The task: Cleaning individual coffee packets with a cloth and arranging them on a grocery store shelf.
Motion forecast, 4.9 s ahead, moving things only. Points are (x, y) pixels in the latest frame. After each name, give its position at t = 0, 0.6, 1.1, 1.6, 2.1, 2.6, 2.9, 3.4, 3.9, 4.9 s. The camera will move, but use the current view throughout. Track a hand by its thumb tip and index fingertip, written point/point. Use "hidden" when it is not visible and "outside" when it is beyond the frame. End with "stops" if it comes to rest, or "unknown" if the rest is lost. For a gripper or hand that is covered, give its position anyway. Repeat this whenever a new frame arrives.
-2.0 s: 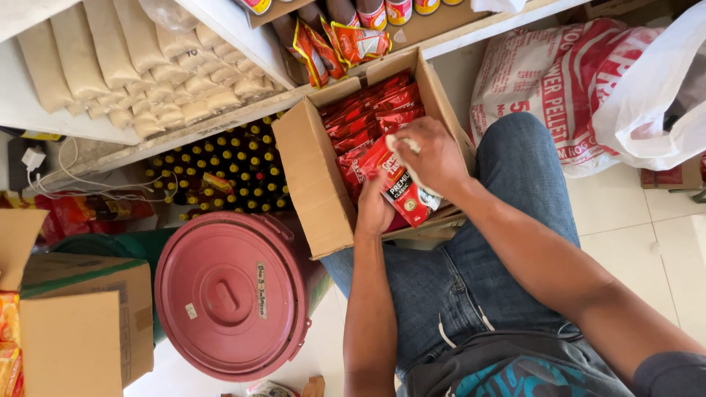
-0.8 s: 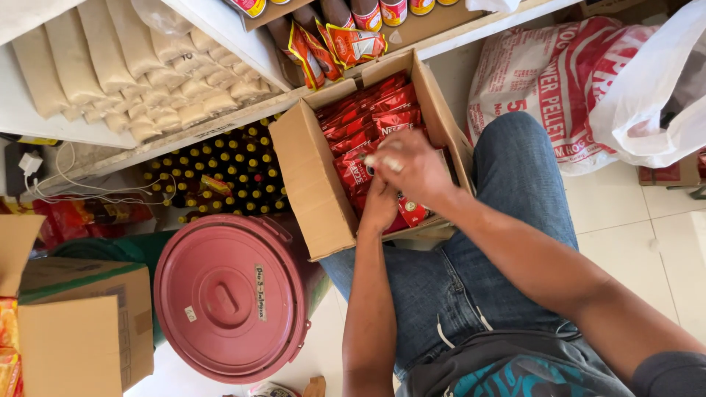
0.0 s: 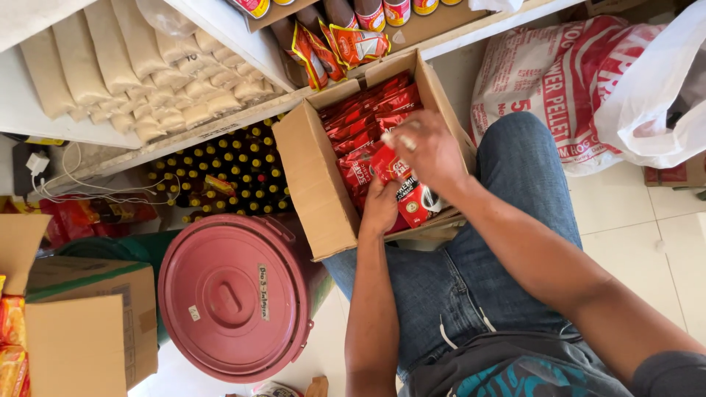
red Great Taste coffee packet: (403, 186) (404, 182) (386, 158) (398, 199) (401, 189) (368, 155) (382, 176) (381, 177) (374, 176) (375, 172)
small white cloth: (400, 142) (413, 139) (391, 177) (388, 170) (391, 148) (376, 177) (390, 151) (388, 165) (376, 158) (384, 159)
left hand: (400, 185)/(403, 165) (393, 184)/(391, 169) (366, 166)/(385, 161) (363, 162)/(378, 159) (370, 171)/(386, 187) (348, 170)/(372, 157) (349, 168)/(376, 151) (359, 165)/(381, 154) (348, 168)/(371, 162) (340, 166)/(371, 152)
right hand: (395, 139)/(394, 136) (405, 138)/(406, 133) (379, 175)/(375, 170) (374, 169)/(370, 164) (387, 145)/(385, 139) (371, 181)/(364, 159) (385, 159)/(385, 137) (381, 168)/(379, 150) (376, 173)/(376, 142) (384, 165)/(380, 151)

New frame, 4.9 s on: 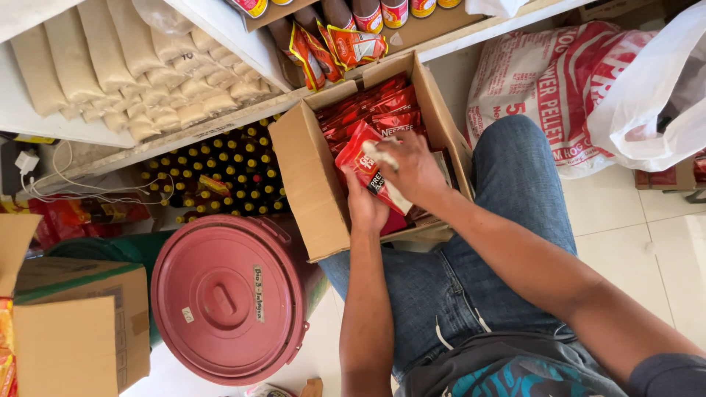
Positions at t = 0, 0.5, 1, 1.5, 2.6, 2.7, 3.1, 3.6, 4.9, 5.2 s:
small white cloth: (382, 158) (385, 160) (383, 173) (383, 169) (390, 158) (379, 178) (389, 159) (392, 156) (428, 171) (430, 173)
left hand: (338, 165)/(369, 151) (338, 167)/(365, 155) (348, 168)/(368, 153) (344, 165)/(371, 153) (343, 166)/(374, 152) (339, 168)/(371, 154) (340, 167)/(374, 150) (340, 169)/(367, 151) (317, 172)/(342, 152) (327, 168)/(351, 151)
right hand: (382, 164)/(378, 150) (383, 163)/(379, 152) (376, 171)/(371, 159) (376, 169)/(375, 157) (385, 162)/(384, 149) (371, 181)/(368, 172) (386, 162)/(384, 151) (389, 160)/(389, 146) (404, 163)/(404, 150) (408, 167)/(406, 154)

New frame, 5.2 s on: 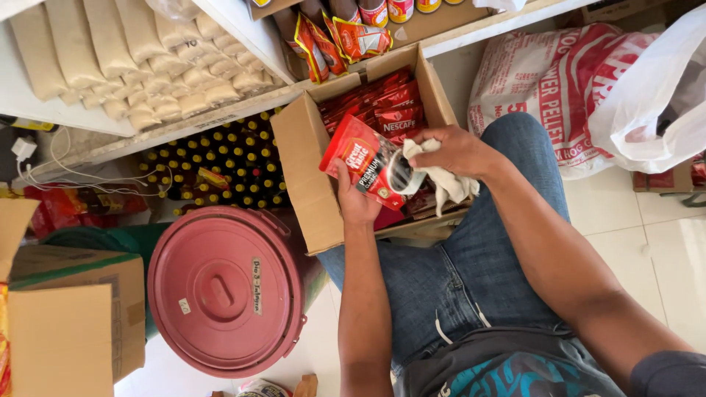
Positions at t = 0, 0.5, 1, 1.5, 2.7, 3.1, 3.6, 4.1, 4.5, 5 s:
red Great Taste coffee packet: (372, 164) (372, 138) (379, 131) (361, 145) (359, 147) (357, 146) (354, 146) (353, 145) (359, 142) (362, 147)
small white cloth: (438, 172) (405, 162) (399, 161) (407, 147) (405, 153) (385, 178) (401, 157) (404, 160) (406, 163) (421, 145)
left hand: (333, 162)/(358, 146) (357, 148)/(378, 137) (363, 155)/(375, 143) (358, 158)/(363, 146) (368, 167)/(371, 154) (359, 162)/(369, 155) (358, 162)/(365, 154) (353, 159)/(362, 149) (354, 159)/(364, 148) (368, 160)/(358, 147)
right hand: (416, 164)/(414, 151) (403, 168)/(404, 150) (393, 166)/(395, 146) (398, 150)/(407, 136) (401, 152)/(403, 140) (378, 173)/(378, 163) (395, 161)/(402, 147) (402, 164)/(405, 152) (403, 170)/(407, 151) (414, 141)/(419, 126)

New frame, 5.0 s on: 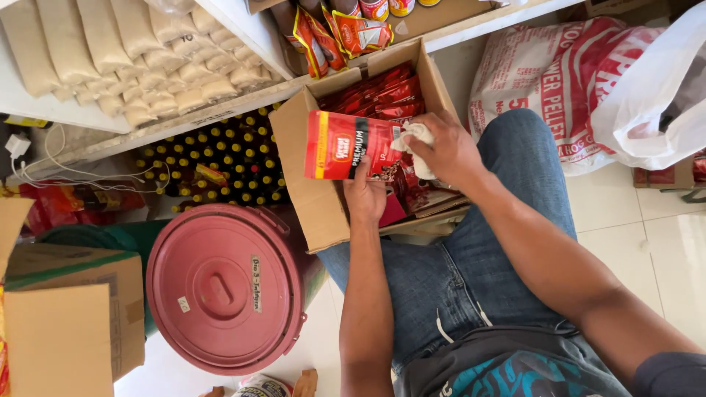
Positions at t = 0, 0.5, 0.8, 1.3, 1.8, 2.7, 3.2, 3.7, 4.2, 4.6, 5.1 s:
red Great Taste coffee packet: (357, 147) (348, 146) (359, 145) (357, 147) (356, 148) (353, 144) (357, 142) (362, 151) (364, 147) (376, 156) (381, 158)
small white cloth: (416, 143) (385, 180) (407, 146) (408, 149) (404, 151) (387, 175) (387, 180) (392, 168) (391, 166) (408, 142) (411, 138)
left hand: (364, 159)/(353, 147) (363, 160)/(359, 152) (376, 162)/(370, 152) (372, 164)/(366, 151) (368, 162)/(363, 150) (345, 157)/(371, 149) (350, 156)/(366, 157) (350, 153)/(367, 143) (354, 148)/(373, 146) (364, 154)/(380, 148) (369, 161)/(381, 152)
right hand: (409, 140)/(413, 124) (382, 184)/(378, 165) (402, 150)/(407, 128) (401, 155)/(407, 135) (401, 158)/(405, 138) (383, 184)/(384, 161) (383, 187)/(381, 169) (385, 173)/(383, 157) (384, 172)/(383, 156) (400, 147)/(408, 122) (402, 141)/(411, 119)

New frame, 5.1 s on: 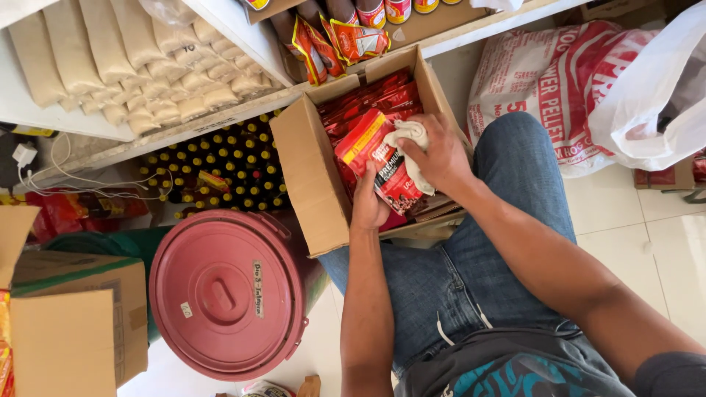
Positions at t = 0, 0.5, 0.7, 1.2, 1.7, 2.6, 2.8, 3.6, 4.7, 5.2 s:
red Great Taste coffee packet: (381, 162) (385, 172) (370, 159) (370, 157) (375, 164) (397, 183) (401, 194) (401, 181) stops
small white cloth: (410, 142) (403, 145) (386, 171) (387, 175) (391, 164) (404, 151) (392, 167) (405, 149) stops
left hand: (369, 165)/(380, 155) (368, 167)/(381, 157) (366, 166)/(376, 157) (365, 159)/(382, 153) (361, 162)/(379, 152) (392, 181)/(392, 171) (395, 175)/(406, 170) (400, 173)/(403, 160) (400, 172)/(407, 168) (399, 177)/(404, 167)
right hand: (402, 145)/(410, 123) (400, 150)/(401, 126) (382, 175)/(376, 155) (381, 181)/(377, 161) (389, 171)/(384, 151) (400, 155)/(397, 135) (389, 171)/(382, 151) (402, 155)/(398, 136) (398, 151)/(400, 135) (405, 152)/(407, 132)

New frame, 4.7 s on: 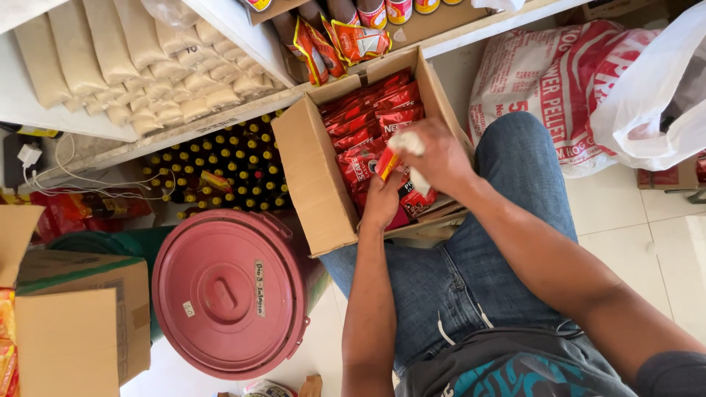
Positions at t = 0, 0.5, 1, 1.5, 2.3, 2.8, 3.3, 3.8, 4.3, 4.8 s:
red Great Taste coffee packet: (402, 180) (403, 180) (404, 178) (402, 175) (387, 164) (382, 150) (386, 164) (391, 165) (382, 155) (380, 159)
small white cloth: (407, 146) (411, 142) (414, 140) (420, 138) (396, 158) (386, 181) (399, 158) (409, 143) (395, 181) (394, 162)
left hand: (401, 169)/(409, 166) (401, 175)/(406, 164) (402, 177)/(406, 167) (399, 172)/(400, 160) (363, 162)/(385, 151) (355, 159)/(381, 159) (350, 157)/(378, 145) (346, 161)/(374, 145) (340, 162)/(367, 144) (339, 161)/(365, 145)
right hand: (400, 148)/(402, 132) (407, 149)/(409, 129) (410, 145)/(410, 127) (411, 140)/(413, 124) (393, 162)/(394, 146) (381, 192)/(379, 176) (395, 166)/(393, 150) (406, 147)/(409, 129) (392, 187)/(389, 177) (392, 169)/(389, 155)

